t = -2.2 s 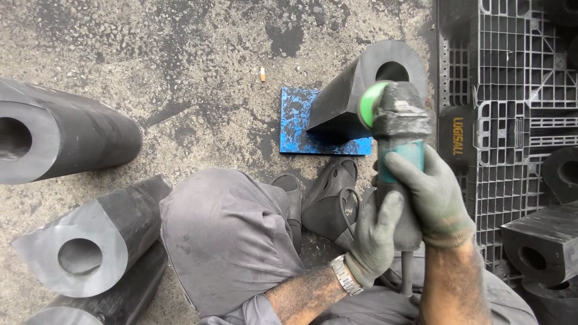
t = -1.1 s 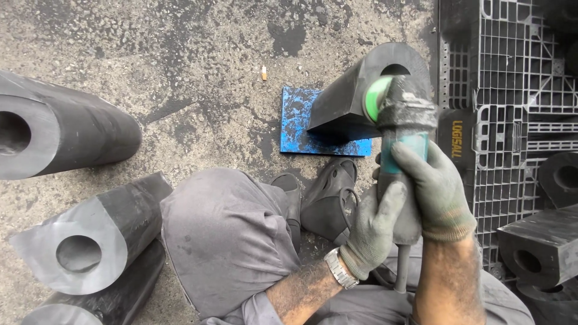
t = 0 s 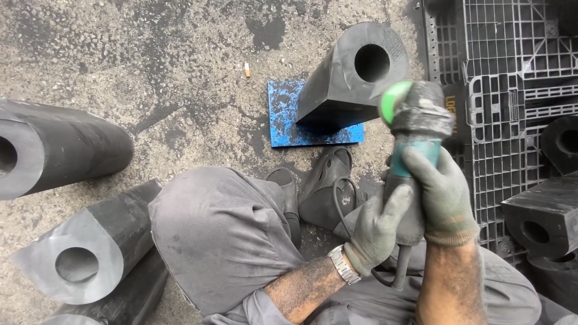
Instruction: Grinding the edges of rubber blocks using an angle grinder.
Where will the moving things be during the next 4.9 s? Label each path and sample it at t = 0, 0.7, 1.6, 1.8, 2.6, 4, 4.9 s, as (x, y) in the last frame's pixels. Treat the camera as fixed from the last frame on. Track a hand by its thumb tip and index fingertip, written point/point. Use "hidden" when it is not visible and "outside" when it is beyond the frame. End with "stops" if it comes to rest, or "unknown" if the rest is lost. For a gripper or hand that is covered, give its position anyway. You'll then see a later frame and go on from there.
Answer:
teal angle grinder with green disc: (415, 153) (421, 158) (493, 190) (482, 196) (472, 197) (446, 175) (437, 182)
black rubber block with bore: (350, 78) (350, 78) (361, 76) (355, 73) (345, 82) (368, 92) (368, 92)
left hand: (402, 189)/(416, 187) (411, 195)/(421, 189) (424, 105)/(385, 52) (397, 105)/(383, 58) (397, 113)/(371, 91) (423, 201)/(442, 194) (417, 212)/(437, 204)
right hand: (414, 147)/(405, 145) (415, 157)/(405, 150) (498, 190)/(480, 174) (486, 196)/(461, 184) (476, 202)/(451, 186) (438, 182)/(435, 167) (421, 194)/(429, 177)

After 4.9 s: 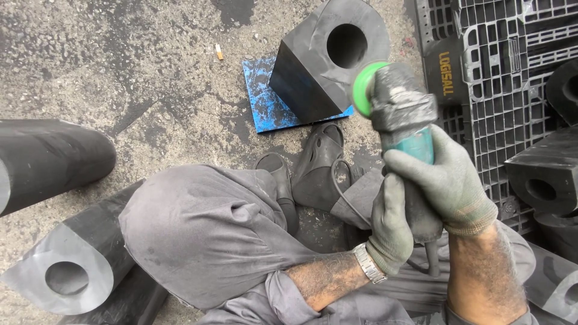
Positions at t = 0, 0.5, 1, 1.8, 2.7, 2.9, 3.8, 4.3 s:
teal angle grinder with green disc: (407, 146) (404, 143) (407, 142) (410, 144) (397, 153) (409, 149) (397, 147) (415, 151)
left hand: (388, 179)/(412, 169) (384, 179)/(406, 167) (383, 175)/(405, 160) (390, 176)/(414, 166) (388, 181)/(412, 168) (378, 182)/(404, 167) (381, 179)/(400, 161) (399, 181)/(416, 168)
right hand: (388, 161)/(398, 142) (388, 153)/(398, 133) (385, 152)/(391, 137) (389, 150)/(392, 136) (386, 161)/(388, 142) (390, 158)/(392, 143) (381, 160)/(385, 142) (394, 161)/(395, 145)

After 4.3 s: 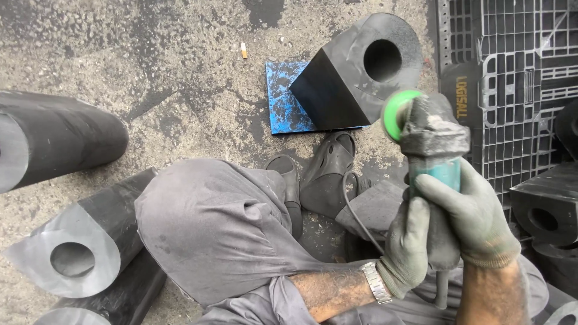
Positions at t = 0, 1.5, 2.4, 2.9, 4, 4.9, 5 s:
teal angle grinder with green disc: (434, 172) (412, 152) (456, 179) (457, 158) (441, 153) (411, 158) (422, 161)
left hand: (416, 200)/(431, 188) (392, 182)/(413, 167) (440, 207)/(443, 214) (441, 185)/(455, 180) (422, 192)/(435, 169) (410, 202)/(419, 182) (412, 198)/(424, 181)
right hand: (416, 180)/(414, 164) (403, 157)/(401, 143) (455, 179)/(446, 158) (440, 163)/(452, 149) (426, 164)/(446, 134) (394, 174)/(417, 137) (396, 177)/(419, 140)

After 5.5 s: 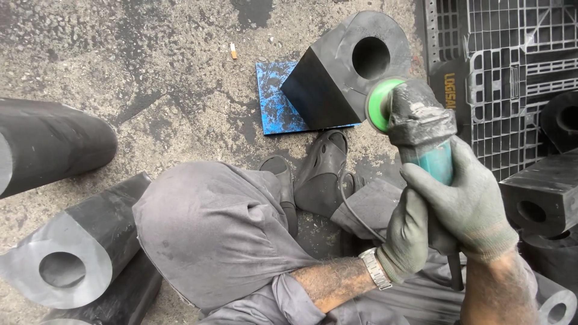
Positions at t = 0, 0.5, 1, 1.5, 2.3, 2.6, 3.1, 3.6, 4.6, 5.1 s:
teal angle grinder with green disc: (426, 160) (418, 161) (409, 152) (410, 145) (413, 148) (420, 154) (417, 144) (418, 136) (434, 164) (420, 171)
left hand: (414, 193)/(431, 175) (395, 186)/(416, 167) (400, 187)/(425, 174) (398, 187)/(419, 169) (393, 180)/(426, 165) (401, 190)/(420, 175) (399, 179)/(429, 166) (396, 170)/(426, 150) (414, 194)/(443, 180) (398, 193)/(430, 187)
right hand: (404, 167)/(427, 139) (400, 172)/(420, 144) (394, 165)/(418, 129) (389, 159)/(416, 116) (391, 155)/(419, 115) (395, 163)/(425, 119) (393, 157)/(420, 118) (394, 148)/(421, 108) (418, 170)/(448, 136) (404, 182)/(431, 139)

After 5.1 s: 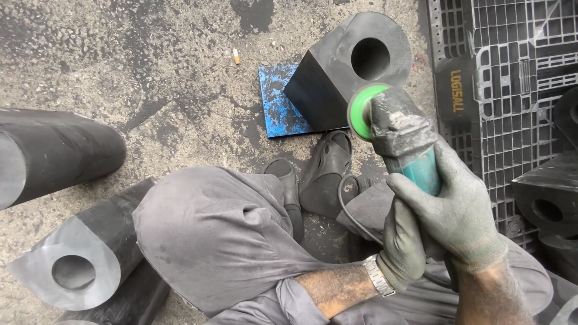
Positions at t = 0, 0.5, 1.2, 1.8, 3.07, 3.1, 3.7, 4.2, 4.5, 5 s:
teal angle grinder with green disc: (414, 169) (417, 172) (407, 155) (425, 164) (418, 158) (418, 160) (413, 166) (409, 158) (427, 173) (428, 169)
left hand: (392, 191)/(426, 185) (396, 192)/(423, 179) (394, 197)/(416, 182) (410, 197)/(434, 184) (399, 193)/(417, 176) (402, 194)/(416, 179) (399, 198)/(423, 178) (394, 189)/(425, 171) (407, 202)/(435, 190) (409, 199)/(433, 186)
right hand: (395, 180)/(423, 137) (393, 185)/(419, 144) (389, 170)/(416, 126) (399, 174)/(426, 142) (391, 166)/(423, 127) (393, 167)/(427, 130) (394, 176)/(421, 143) (388, 170)/(411, 130) (402, 183)/(429, 152) (402, 178)/(432, 144)

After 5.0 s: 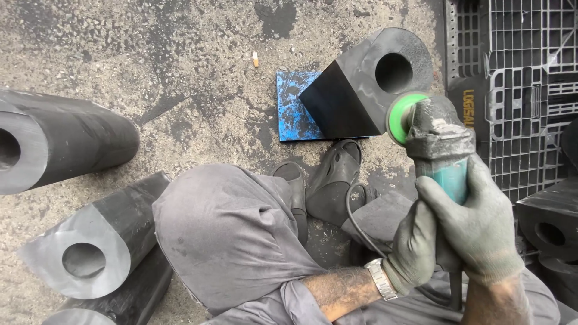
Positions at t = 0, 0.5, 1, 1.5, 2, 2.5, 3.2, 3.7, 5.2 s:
teal angle grinder with green disc: (443, 174) (441, 168) (445, 164) (453, 163) (457, 162) (443, 166) (438, 174) (447, 158) (489, 210)
left hand: (422, 204)/(445, 193) (417, 198)/(440, 184) (419, 193)/(450, 189) (430, 188)/(454, 177) (438, 197)/(453, 174) (425, 197)/(450, 180) (424, 206)/(441, 186) (428, 192)/(448, 172) (424, 144)/(414, 93)
right hand: (417, 181)/(449, 150) (413, 173)/(444, 142) (418, 171)/(447, 140) (435, 169)/(477, 123) (431, 174)/(474, 119) (424, 178)/(468, 120) (418, 189)/(464, 127) (428, 167)/(477, 112) (496, 214)/(467, 197)

